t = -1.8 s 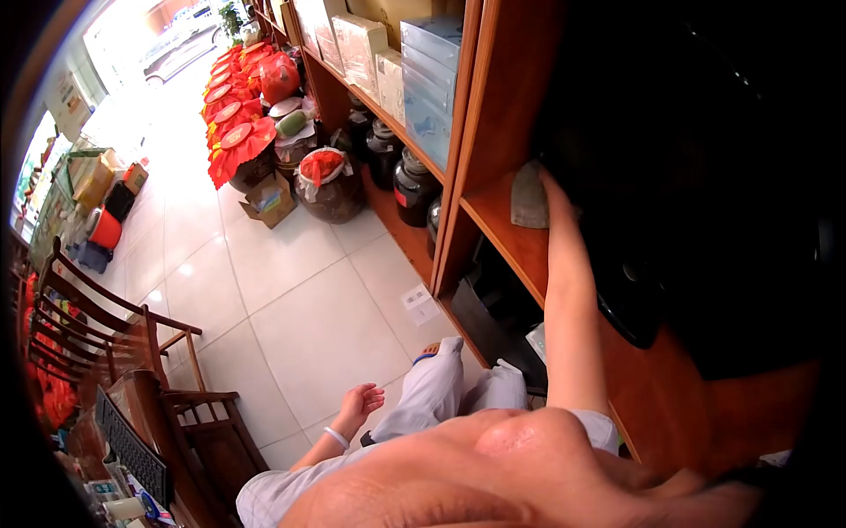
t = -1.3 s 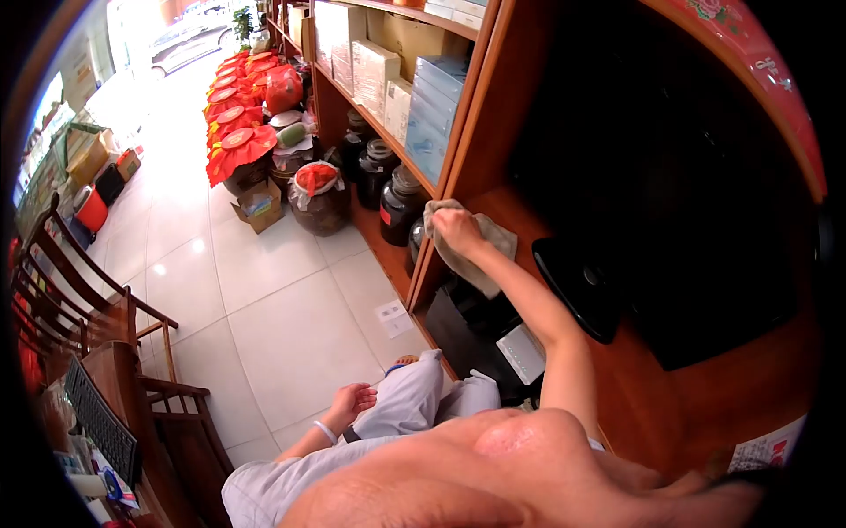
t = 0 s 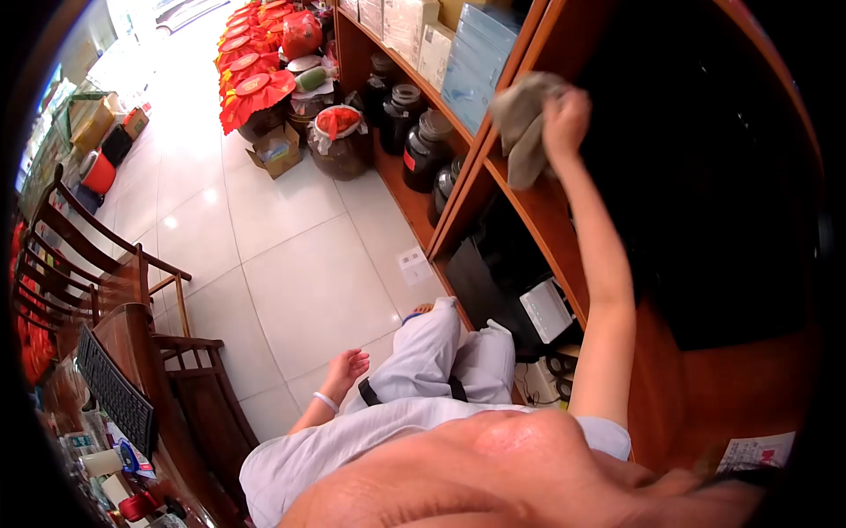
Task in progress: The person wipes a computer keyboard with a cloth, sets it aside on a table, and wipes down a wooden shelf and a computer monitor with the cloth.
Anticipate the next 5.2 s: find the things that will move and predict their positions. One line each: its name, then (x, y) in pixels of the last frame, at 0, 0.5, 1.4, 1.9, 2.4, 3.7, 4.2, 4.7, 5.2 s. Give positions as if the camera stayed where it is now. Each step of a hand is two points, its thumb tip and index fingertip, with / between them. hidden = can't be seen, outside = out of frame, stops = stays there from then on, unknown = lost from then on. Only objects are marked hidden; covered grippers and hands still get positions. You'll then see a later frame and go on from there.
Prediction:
grey cleaning cloth: (526, 127) (506, 164) (608, 266) (632, 330) (632, 312) (633, 275) (568, 256) (580, 239) (585, 232)
left hand: (352, 351)/(360, 351) (383, 335)/(391, 336) (569, 230)/(574, 214) (569, 229)/(571, 214) (570, 227)/(571, 212) (670, 228)/(659, 234) (581, 190)/(577, 183) (543, 192)/(540, 186) (546, 196)/(542, 175)
right hand: (549, 96)/(556, 92) (498, 172)/(506, 162) (582, 243)/(589, 235) (636, 284)/(638, 282) (611, 260)/(624, 255) (704, 260)/(705, 251) (575, 231)/(587, 224) (587, 194)/(596, 208) (546, 207)/(564, 193)

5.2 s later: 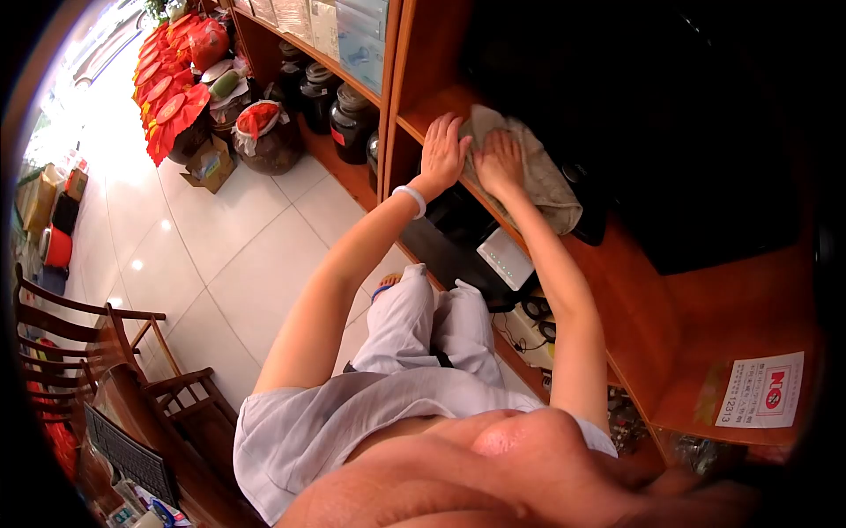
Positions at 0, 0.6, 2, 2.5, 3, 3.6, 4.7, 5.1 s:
grey cleaning cloth: (526, 169) (486, 126) (615, 354) (541, 256) (456, 149) (634, 380) (657, 421) (655, 416)
left hand: (469, 140)/(460, 119) (450, 153)/(438, 123) (454, 156)/(454, 147) (405, 238)/(408, 231) (399, 235)/(405, 231) (551, 232)/(552, 224) stops
right hand: (476, 152)/(494, 132) (467, 82)/(481, 83) (605, 357)/(623, 334) (512, 241)/(523, 209) (424, 148)/(431, 120) (639, 371)/(648, 362) (653, 425)/(669, 430) (654, 425)/(649, 428)

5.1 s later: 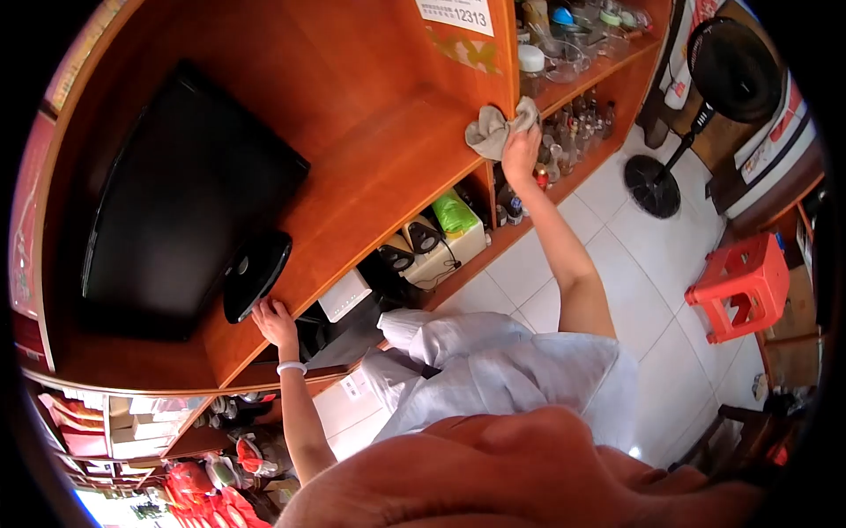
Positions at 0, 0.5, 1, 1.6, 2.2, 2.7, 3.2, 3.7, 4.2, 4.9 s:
grey cleaning cloth: (498, 129) (474, 159) (550, 120) (583, 100) (547, 128) (601, 98) (554, 123) (483, 146) (345, 206) (287, 24)
right hand: (511, 128)/(516, 134) (501, 152)/(488, 161) (574, 90)/(564, 104) (593, 76)/(592, 86) (563, 98)/(554, 111) (602, 73)/(604, 78) (558, 97)/(557, 109) (457, 122)/(465, 116) (324, 222)/(317, 217) (255, 24)/(251, 13)

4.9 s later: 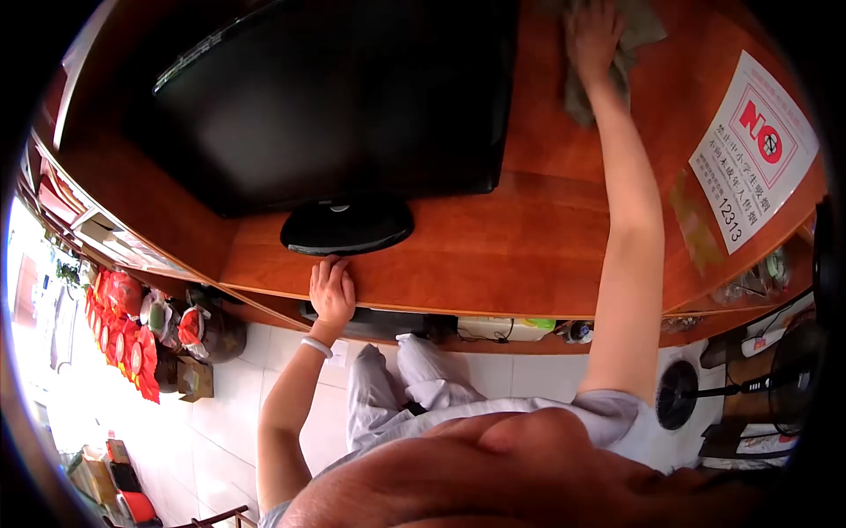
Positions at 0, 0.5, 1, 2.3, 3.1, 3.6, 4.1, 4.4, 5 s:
grey cleaning cloth: (605, 46) (546, 71) hidden (267, 256) (147, 237) (219, 271) (255, 279) (267, 303) (256, 323)
left hand: (346, 273)/(346, 261) (342, 276)/(341, 265) (343, 278)/(341, 266) (347, 279)/(341, 276) (342, 284)/(338, 279) (344, 285)/(341, 272) (347, 280)/(338, 265) (346, 284)/(342, 276) (358, 279)/(351, 266)
right hand: (577, 11)/outside (535, 41)/(533, 18) (479, 29)/(472, 5) (252, 246)/(248, 222) (116, 222)/(111, 222) (212, 281)/(206, 275) (250, 302)/(249, 296) (265, 317)/(263, 311) (249, 321)/(245, 315)

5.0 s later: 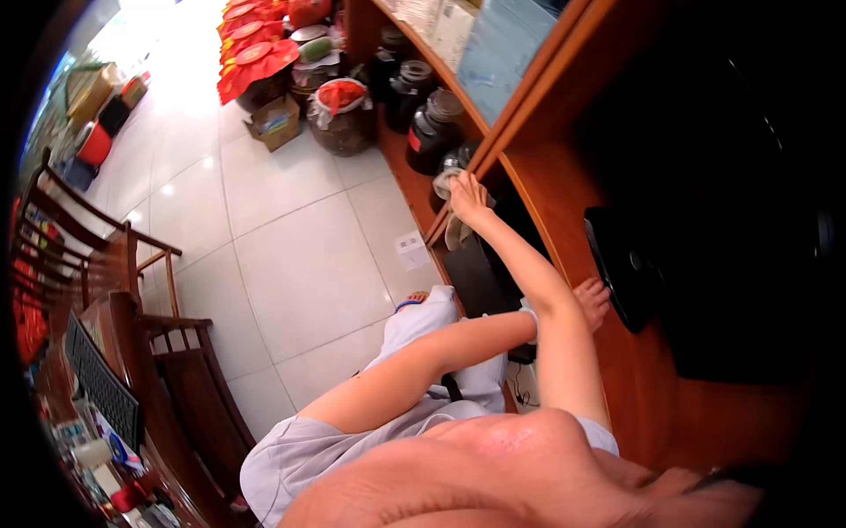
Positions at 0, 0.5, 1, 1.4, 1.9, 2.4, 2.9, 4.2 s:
grey cleaning cloth: (457, 201) (534, 188) (621, 390) (652, 406) (621, 274) (648, 346) (667, 382) (658, 451)
left hand: (599, 318)/(603, 304) (574, 352)/(588, 342) (559, 322)/(568, 321) (602, 281)/(605, 260) (600, 284)/(612, 257) (601, 289)/(613, 268) (598, 283)/(605, 269) (596, 281)/(597, 267)
right hand: (455, 192)/(455, 182) (536, 178)/(546, 185) (639, 399)/(635, 400) (658, 384)/(644, 386) (599, 227)/(605, 213) (647, 324)/(652, 314) (670, 352)/(670, 344) (666, 442)/(658, 447)

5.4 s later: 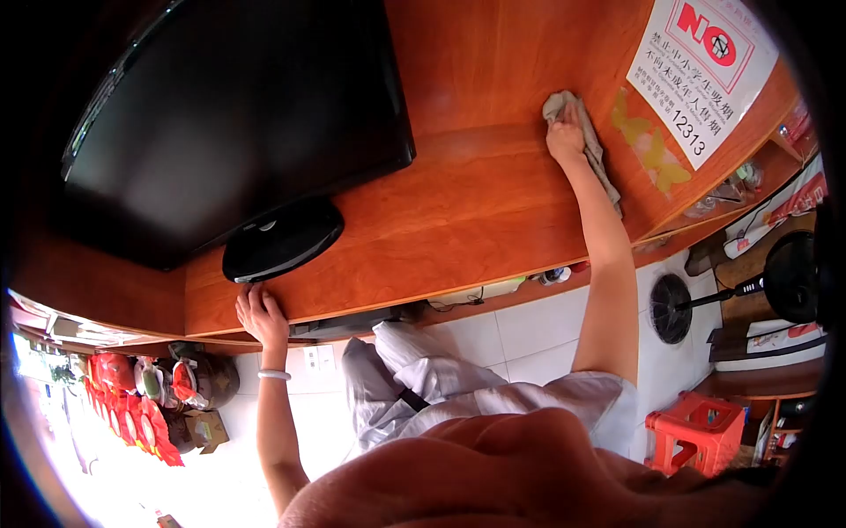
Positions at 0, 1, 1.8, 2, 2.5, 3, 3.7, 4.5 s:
grey cleaning cloth: (579, 139) (562, 151) (591, 201) (595, 208) (565, 159) (575, 173) (560, 168) outside
right hand: (548, 122)/(561, 112) (524, 139)/(532, 136) (574, 179)/(580, 181) (575, 183)/(586, 190) (546, 130)/(555, 132) (569, 138)/(573, 134) (563, 156)/(577, 158) outside

